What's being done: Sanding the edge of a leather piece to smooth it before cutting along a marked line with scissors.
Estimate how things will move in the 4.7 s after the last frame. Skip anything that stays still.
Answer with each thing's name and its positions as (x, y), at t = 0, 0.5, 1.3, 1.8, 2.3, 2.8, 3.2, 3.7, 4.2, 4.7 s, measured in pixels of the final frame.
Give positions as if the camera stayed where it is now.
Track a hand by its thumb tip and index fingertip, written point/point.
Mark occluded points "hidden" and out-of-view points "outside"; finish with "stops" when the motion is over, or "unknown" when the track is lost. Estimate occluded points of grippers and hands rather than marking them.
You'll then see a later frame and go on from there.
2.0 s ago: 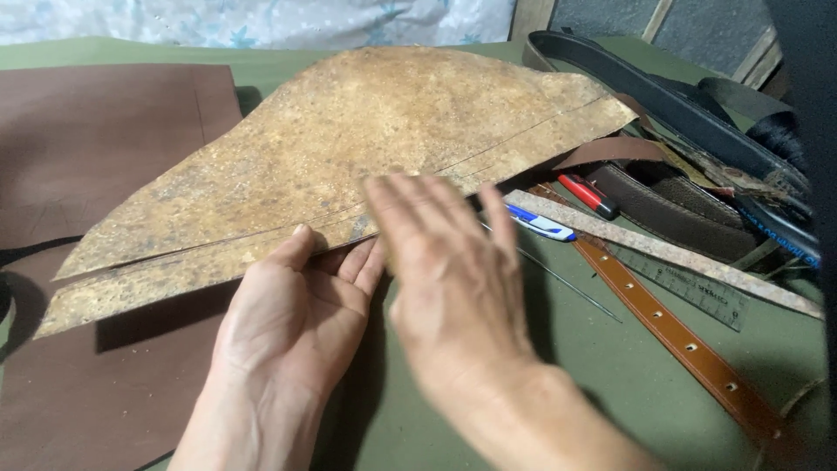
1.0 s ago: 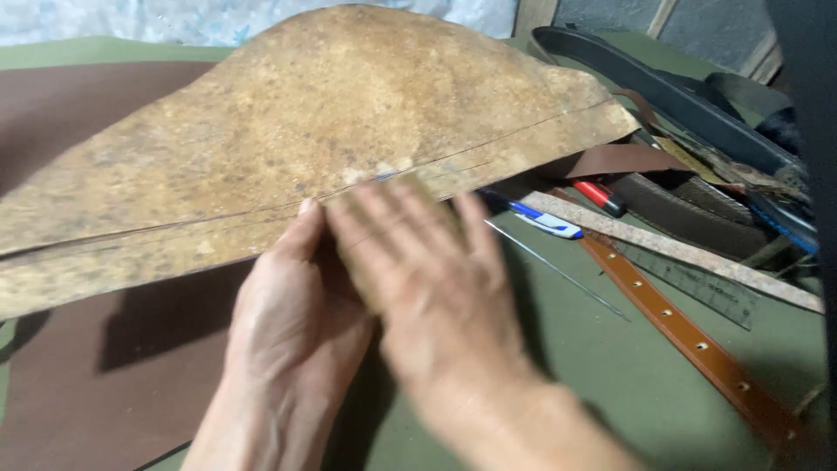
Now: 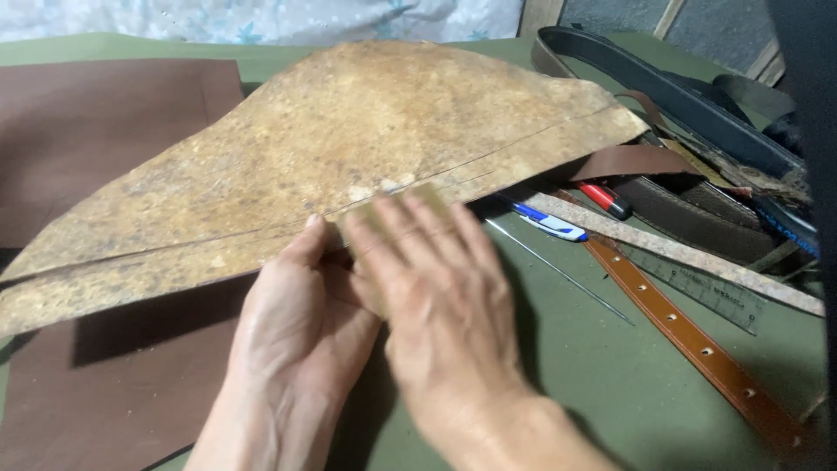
large tan mottled leather piece: (327, 164) (332, 167) (275, 148) (336, 103) (344, 173) (332, 137) (332, 136) (331, 143) (323, 140) (303, 158)
small sandpaper sheet: (399, 229) (477, 212) (394, 227) (417, 204) (421, 235) (432, 209) (425, 225) (454, 215) (406, 226) (424, 210)
left hand: (323, 217)/(350, 214) (331, 206)/(332, 220) (312, 202)/(365, 187) (328, 189)/(353, 163) (357, 219)/(392, 209) (348, 199)/(372, 189) (347, 201)/(368, 200) (329, 198)/(341, 216) (332, 196)/(378, 183) (303, 201)/(313, 222)
right hand: (351, 275)/(349, 208) (486, 279)/(438, 180) (368, 280)/(330, 204) (348, 258)/(347, 176) (379, 273)/(366, 215) (423, 261)/(375, 177) (386, 272)/(376, 183) (461, 289)/(415, 172) (360, 273)/(338, 195) (436, 263)/(359, 185)

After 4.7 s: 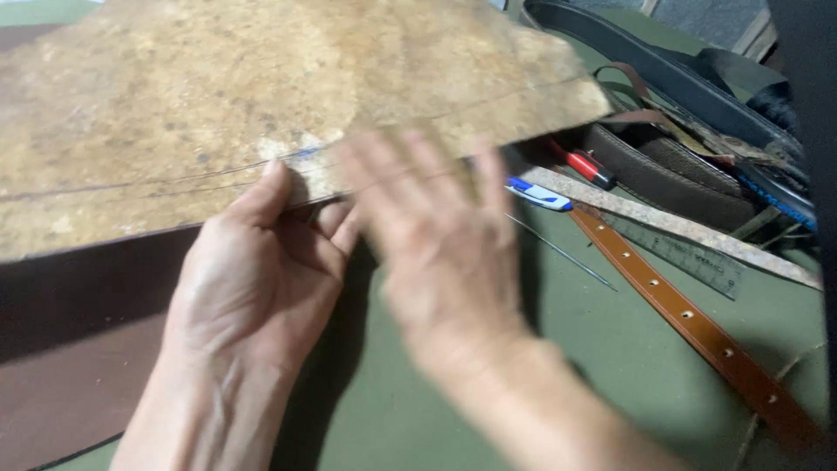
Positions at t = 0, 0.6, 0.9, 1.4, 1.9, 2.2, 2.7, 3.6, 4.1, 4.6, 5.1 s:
large tan mottled leather piece: (275, 111) (237, 115) (225, 123) (235, 117) (242, 135) (241, 138) (228, 134) (221, 147) (214, 101) (198, 87) (194, 149)
small sandpaper sheet: (405, 170) (395, 184) (399, 174) (448, 157) (398, 186) (394, 190) (407, 173) (400, 177) (387, 179) (432, 130) (452, 187)
left hand: (278, 161)/(288, 180) (317, 155)/(334, 153) (304, 161)/(316, 165) (315, 166)/(318, 176) (314, 171)/(337, 158) (319, 174)/(344, 162) (307, 172)/(313, 174) (347, 160)/(361, 154) (308, 154)/(338, 146) (281, 131)/(288, 146) (318, 168)/(306, 174)
right hand: (419, 227)/(336, 141) (365, 216)/(337, 143) (404, 236)/(335, 145) (444, 237)/(400, 117) (337, 242)/(320, 164) (370, 236)/(324, 165) (410, 231)/(342, 155) (385, 218)/(351, 149) (358, 223)/(319, 154) (450, 226)/(370, 93) (465, 248)/(416, 146)

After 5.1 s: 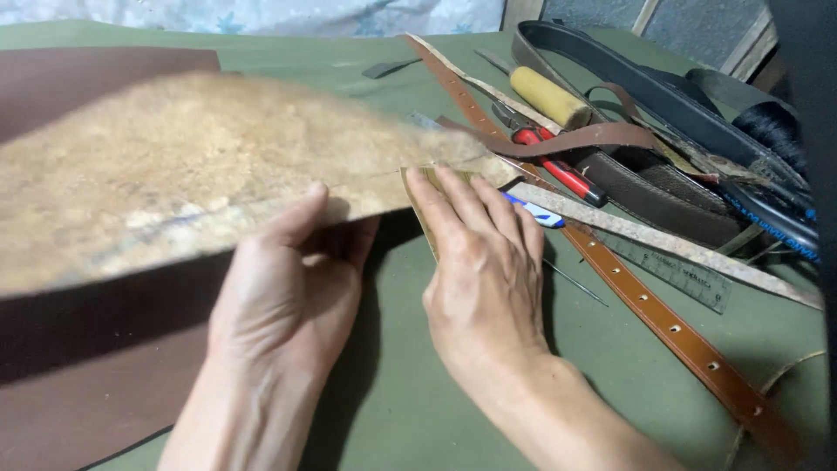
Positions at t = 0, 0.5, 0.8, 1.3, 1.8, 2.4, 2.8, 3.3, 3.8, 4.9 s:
large tan mottled leather piece: (209, 177) (196, 146) (201, 129) (192, 123) (198, 117) (166, 152) (147, 173) (151, 185) (140, 197) (132, 203)
small sandpaper sheet: (451, 209) (420, 181) (406, 186) (545, 104) (526, 149) (468, 120) (337, 208) (407, 198) (383, 228) (380, 235)
left hand: (325, 192)/(313, 198) (308, 189)/(310, 190) (311, 180)/(317, 178) (297, 176)/(290, 193) (262, 195)/(248, 200) (298, 163)/(299, 180) (309, 163)/(340, 155) (264, 171)/(279, 192) (287, 183)/(290, 192) (288, 182)/(329, 175)
right hand: (464, 268)/(417, 171) (439, 238)/(357, 156) (436, 244)/(344, 156) (536, 127)/(529, 55) (531, 122)/(520, 71) (437, 148)/(505, 156) (385, 251)/(307, 148) (431, 218)/(386, 156) (410, 286)/(363, 182) (385, 309)/(384, 205)

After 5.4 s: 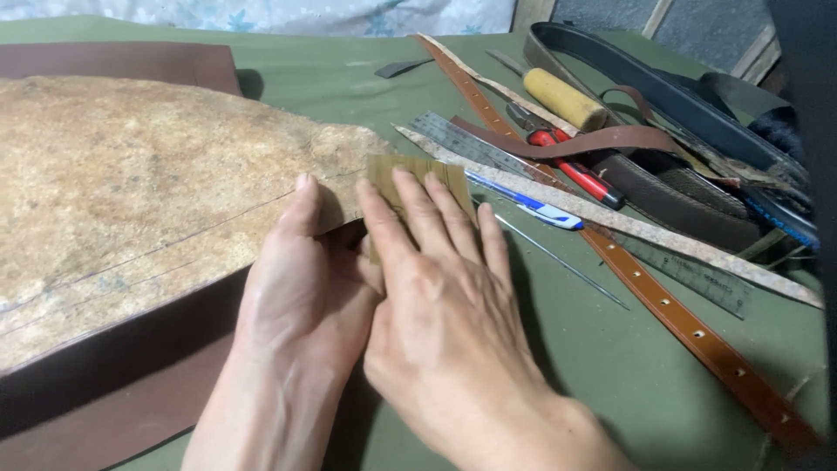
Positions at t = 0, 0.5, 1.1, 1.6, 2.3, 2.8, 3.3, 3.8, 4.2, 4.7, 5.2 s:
large tan mottled leather piece: (150, 196) (146, 191) (144, 190) (143, 193) (149, 201) (130, 179) (172, 148) (202, 155) stops
small sandpaper sheet: (418, 207) (422, 187) (438, 175) (437, 173) (536, 108) (418, 163) (552, 108) (393, 214) (410, 189) (415, 195) (404, 208)
left hand: (309, 176)/(329, 207) (316, 169)/(342, 183) (308, 167)/(346, 157) (313, 170)/(346, 169) (309, 171)/(344, 153) (341, 151)/(382, 158) (297, 156)/(316, 153) (306, 163)/(334, 159) (309, 163)/(328, 167) (305, 164)/(330, 166) (322, 169)/(339, 174)
right hand: (397, 297)/(367, 180) (476, 240)/(390, 158) (468, 234)/(408, 142) (472, 222)/(408, 145) (541, 135)/(515, 70) (433, 163)/(414, 134) (556, 108)/(537, 91) (442, 274)/(359, 175) (463, 244)/(374, 156) (479, 241)/(373, 171) (457, 264)/(369, 175)

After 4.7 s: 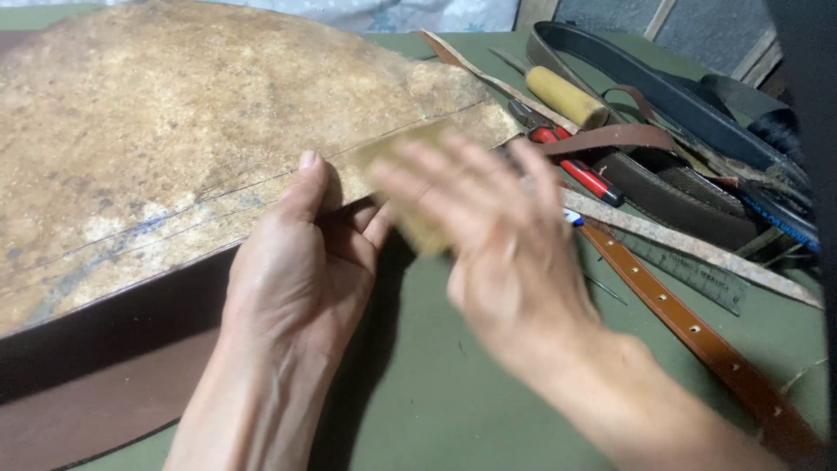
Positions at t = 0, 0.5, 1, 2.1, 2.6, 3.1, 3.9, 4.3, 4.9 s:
large tan mottled leather piece: (209, 144) (212, 147) (217, 150) (213, 162) (215, 161) (196, 164) (194, 133) (204, 139) (200, 129)
small sandpaper sheet: (421, 186) (411, 198) (403, 203) (420, 215) (419, 217) (399, 209) (444, 181) (390, 183) (465, 125)
left hand: (312, 153)/(337, 156) (329, 159)/(345, 164) (335, 163)/(352, 164) (377, 178)/(369, 187) (366, 186)/(366, 189) (356, 178)/(366, 176) (309, 148)/(323, 172) (295, 151)/(327, 148) (300, 149)/(331, 139)
right hand: (483, 233)/(381, 161) (461, 256)/(376, 165) (451, 253)/(370, 167) unknown

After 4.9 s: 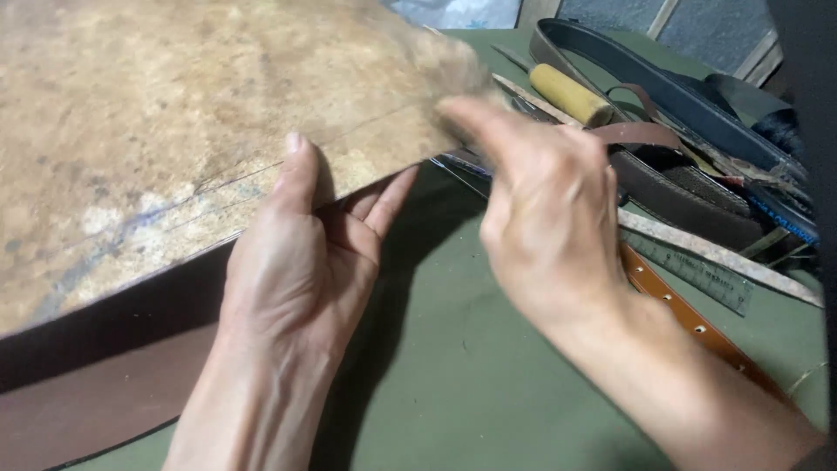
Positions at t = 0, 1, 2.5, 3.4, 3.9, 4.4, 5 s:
large tan mottled leather piece: (203, 124) (230, 136) (237, 134) (209, 129) (234, 133) (234, 133) (252, 157)
small sandpaper sheet: (471, 120) (438, 170) (454, 159) (460, 152) (423, 155) (422, 160) (471, 184)
left hand: (303, 145)/(334, 135) (300, 163)/(312, 171) (314, 134)/(353, 144) (316, 137)/(347, 147) (315, 135)/(350, 147) (314, 138)/(361, 144) (318, 180)/(324, 186)
right hand: (493, 157)/(443, 102) (474, 228)/(414, 127) (454, 223)/(399, 132) (458, 220)/(394, 132) (441, 216)/(365, 138) (400, 217)/(366, 153) (483, 246)/(425, 154)

